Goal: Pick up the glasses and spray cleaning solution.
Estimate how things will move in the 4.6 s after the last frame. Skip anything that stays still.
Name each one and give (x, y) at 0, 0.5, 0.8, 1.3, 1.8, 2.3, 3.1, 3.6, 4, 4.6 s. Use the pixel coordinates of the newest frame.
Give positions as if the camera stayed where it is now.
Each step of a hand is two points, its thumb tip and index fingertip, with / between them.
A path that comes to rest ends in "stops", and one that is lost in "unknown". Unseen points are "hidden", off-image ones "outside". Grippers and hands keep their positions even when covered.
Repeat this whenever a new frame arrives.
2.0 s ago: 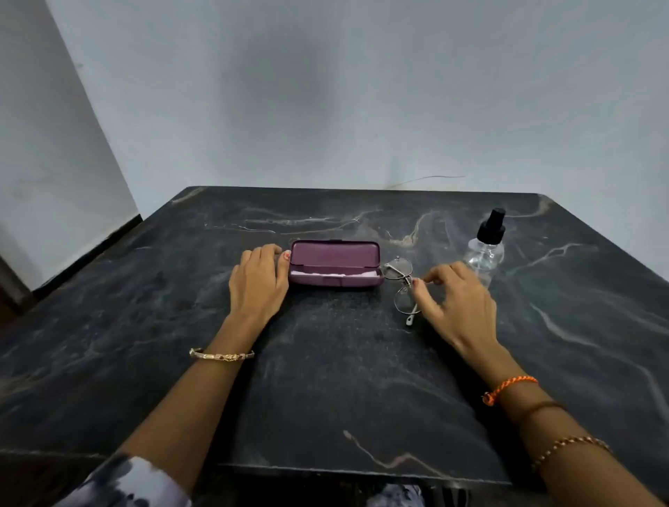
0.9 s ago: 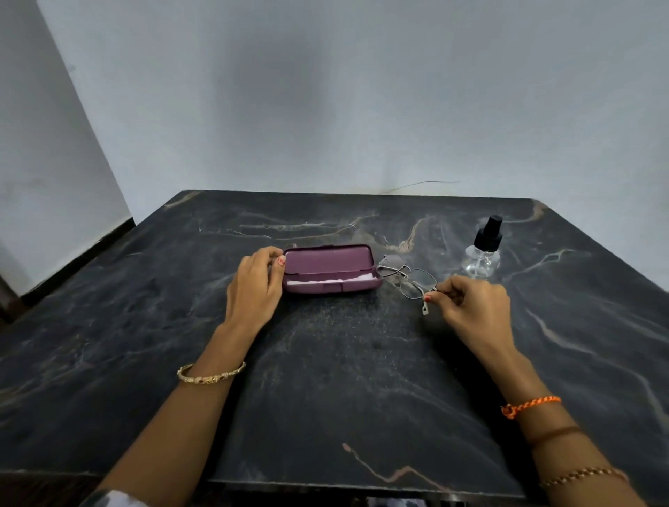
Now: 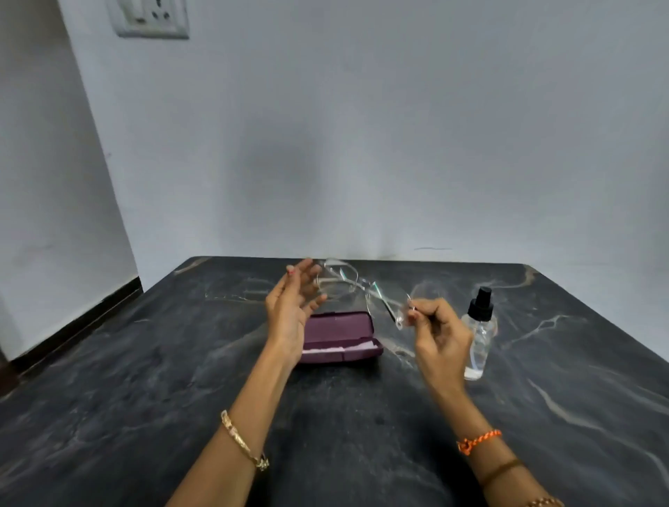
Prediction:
metal-framed glasses: (363, 287) (361, 300) (370, 299) (375, 293) (390, 291) (408, 286) (426, 263) (434, 274) (431, 272) (430, 269)
clear spray bottle with black nozzle: (477, 333) (477, 333) (477, 333) (477, 333) (477, 333) (477, 333) (474, 320) (463, 317) (454, 316) (460, 318)
left hand: (297, 268)/(314, 262) (312, 287)/(321, 282) (322, 295)/(323, 290) (323, 291)/(321, 284) (335, 285)/(337, 278) (352, 286)/(351, 269) (380, 265)/(377, 250) (389, 269)/(388, 259) (386, 270)/(382, 257) (383, 268)/(380, 254)
right hand: (409, 309)/(406, 305) (406, 310)/(403, 305) (416, 300)/(414, 301) (426, 294)/(424, 290) (447, 293)/(446, 284) (482, 278)/(484, 258) (448, 315)/(482, 275) (441, 312)/(457, 271) (432, 312)/(449, 268) (439, 310)/(461, 268)

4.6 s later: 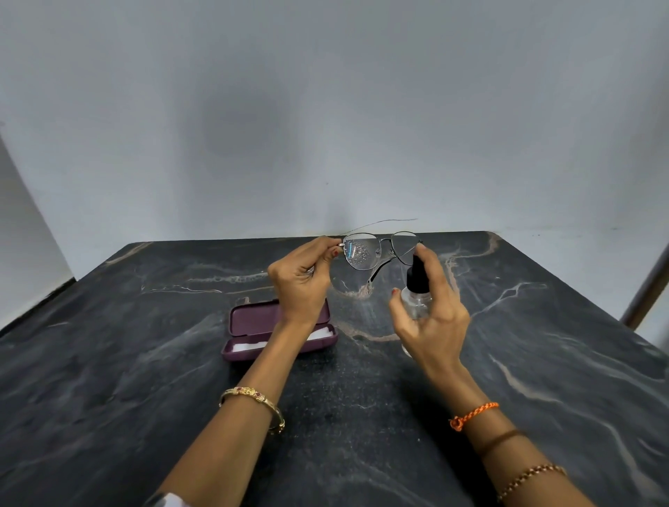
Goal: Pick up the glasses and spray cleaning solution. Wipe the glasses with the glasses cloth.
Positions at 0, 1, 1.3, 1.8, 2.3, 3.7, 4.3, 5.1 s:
metal-framed glasses: (385, 246) (380, 241) (373, 237) (371, 236) (333, 225) (222, 254) (220, 250) (259, 267)
clear spray bottle with black nozzle: (416, 300) (442, 299) (428, 303) stops
white glasses cloth: (266, 344) (266, 344) (266, 344) (266, 344) (266, 344) (257, 354) (261, 328) (299, 293)
purple glasses case: (273, 329) (273, 329) (273, 329) (273, 329) (273, 329) (273, 329) (260, 342) (256, 342)
left hand: (332, 248)/(328, 231) (324, 245)/(316, 226) (318, 244)/(305, 222) (316, 241)/(303, 222) (268, 234)/(256, 211) (160, 270)/(154, 261) (155, 271)/(144, 259) (196, 276)/(189, 265)
right hand: (395, 291)/(417, 243) (424, 283)/(462, 243) (401, 288)/(450, 246) (397, 286)/(444, 252) (352, 323)/(354, 302) (299, 340)/(322, 336) (298, 305)/(297, 320) (347, 264)/(311, 263)

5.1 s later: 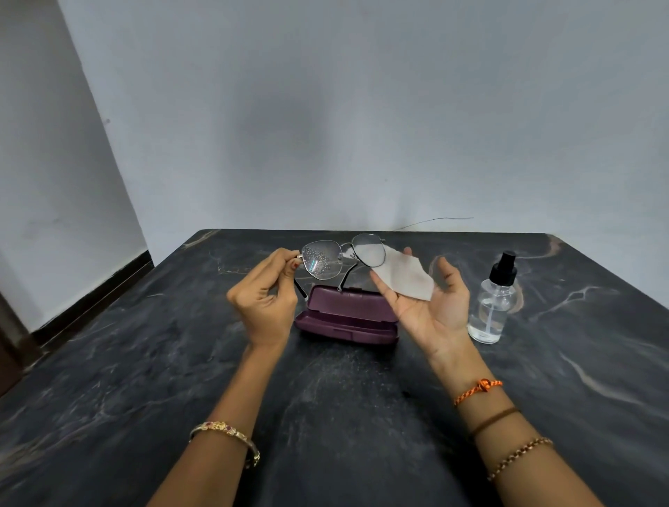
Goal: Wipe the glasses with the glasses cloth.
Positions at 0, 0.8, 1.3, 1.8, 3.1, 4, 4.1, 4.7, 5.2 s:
metal-framed glasses: (346, 252) (353, 251) (364, 252) (383, 259) (401, 284) (402, 283) (398, 280) (404, 281) (395, 281)
white glasses cloth: (401, 273) (406, 268) (417, 267) (417, 262) (422, 268) (423, 269) (420, 271) (430, 270) (420, 277)
left hand: (292, 257)/(286, 246) (297, 259)/(295, 249) (305, 262)/(306, 251) (322, 268)/(326, 257) (344, 280)/(347, 282) (344, 282)/(349, 281) (337, 280)/(344, 280) (339, 285)/(347, 286) (325, 278)/(338, 277)
right hand: (429, 253)/(395, 251) (423, 268)/(400, 252) (439, 273)/(416, 251) (424, 268)/(416, 243) (426, 253)/(417, 259) (422, 256)/(422, 257) (416, 259)/(416, 257) (431, 255)/(425, 259) (419, 264)/(413, 257)

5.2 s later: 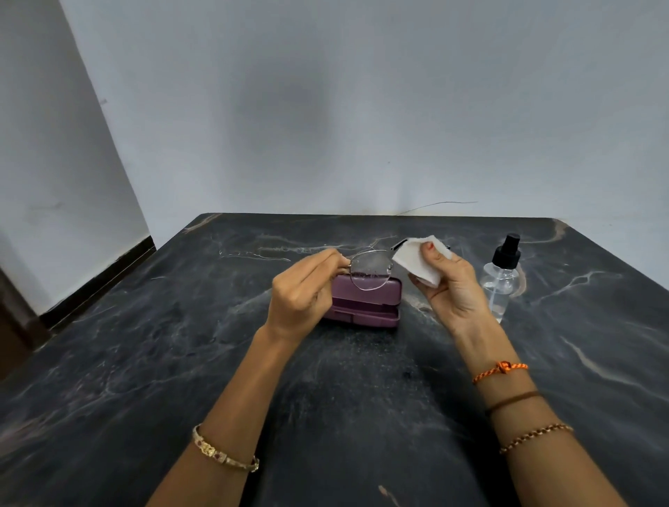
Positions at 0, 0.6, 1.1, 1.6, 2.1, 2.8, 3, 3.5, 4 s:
metal-framed glasses: (396, 263) (380, 260) (402, 260) (390, 252) (404, 257) (397, 249) (402, 256) (404, 254) (386, 246)
white glasses cloth: (421, 259) (411, 265) (427, 254) (414, 250) (420, 251) (426, 248) (431, 247) (433, 250) (419, 245)
left hand: (326, 261)/(339, 260) (308, 253)/(322, 253) (330, 261)/(339, 264) (314, 260)/(327, 260) (336, 270)/(344, 271) (327, 254)/(332, 251) (337, 262)/(342, 259) (341, 262)/(341, 260) (322, 247)/(324, 247)
right hand: (421, 246)/(414, 239) (412, 256)/(404, 247) (430, 240)/(426, 242) (414, 246)/(414, 246) (415, 245)/(423, 237) (422, 239)/(419, 235) (432, 232)/(429, 234) (436, 238)/(427, 235) (431, 227)/(423, 231)

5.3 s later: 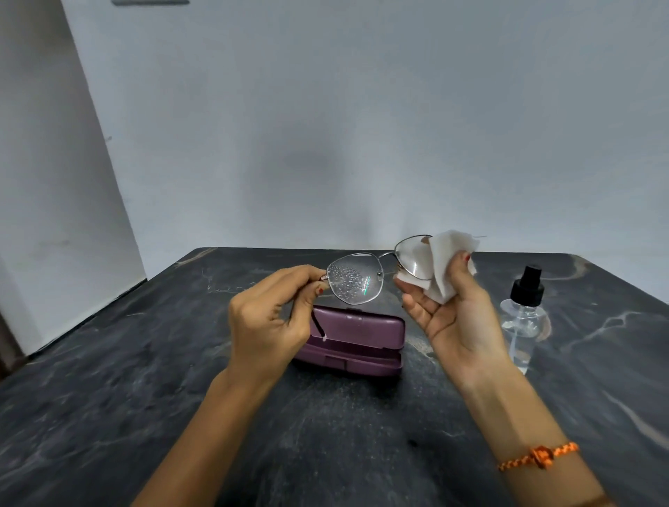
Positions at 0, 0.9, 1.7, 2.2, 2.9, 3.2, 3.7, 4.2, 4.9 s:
metal-framed glasses: (388, 261) (350, 236) (366, 252) (394, 269) (406, 286) (409, 278) (411, 284) (407, 271) (412, 284)
white glasses cloth: (441, 264) (407, 288) (384, 286) (371, 293) (372, 300) (394, 293) (372, 305) (397, 286) (396, 289)
left hand: (317, 280)/(321, 269) (288, 261)/(286, 250) (305, 275)/(308, 278) (327, 285)/(327, 287) (326, 289)/(333, 293) (338, 296)/(341, 295) (314, 298)/(335, 295) (344, 294)/(346, 297) (347, 295)/(349, 298)
right hand: (453, 248)/(425, 251) (425, 271)/(413, 273) (391, 270)/(371, 262) (363, 281)/(354, 279) (366, 292)/(358, 286) (384, 276)/(381, 274) (361, 306)/(350, 285) (391, 265)/(381, 272) (388, 266)/(381, 273)

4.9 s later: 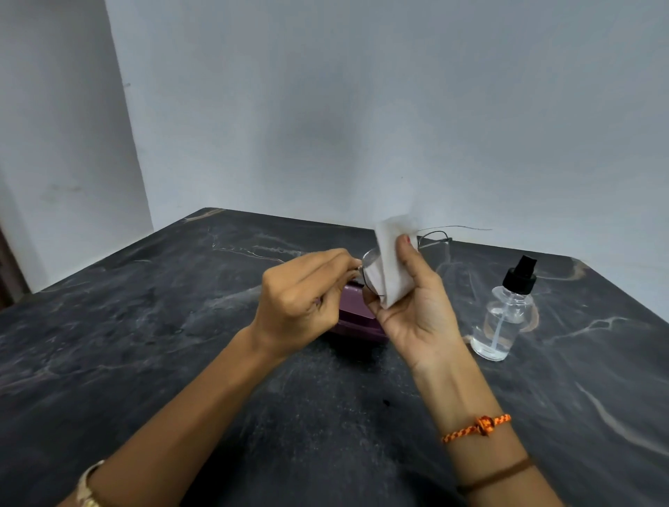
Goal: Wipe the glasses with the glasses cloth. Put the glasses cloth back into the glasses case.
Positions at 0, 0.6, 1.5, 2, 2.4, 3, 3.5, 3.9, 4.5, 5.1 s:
metal-framed glasses: (410, 256) (405, 257) (408, 254) (407, 248) (411, 260) (406, 256) (408, 250) (388, 237) (365, 230) (359, 229)
white glasses cloth: (394, 260) (391, 266) (390, 264) (390, 276) (383, 269) (387, 271) (367, 279) (371, 279) (411, 282) (418, 318)
left hand: (347, 259)/(348, 263) (342, 255)/(344, 258) (350, 258)/(352, 260) (341, 250)/(342, 254) (348, 261)/(352, 262) (340, 259)/(344, 260) (311, 254)/(334, 255) (312, 234)/(316, 237) (291, 225)/(300, 223) (286, 217)/(291, 221)
right hand: (389, 238)/(381, 243) (384, 242)/(375, 243) (382, 241)/(376, 247) (377, 250)/(374, 250) (369, 254)/(363, 250) (381, 243)/(374, 246) (358, 270)/(349, 262) (365, 268)/(355, 268) (409, 266)/(414, 280) (422, 316)/(427, 293)

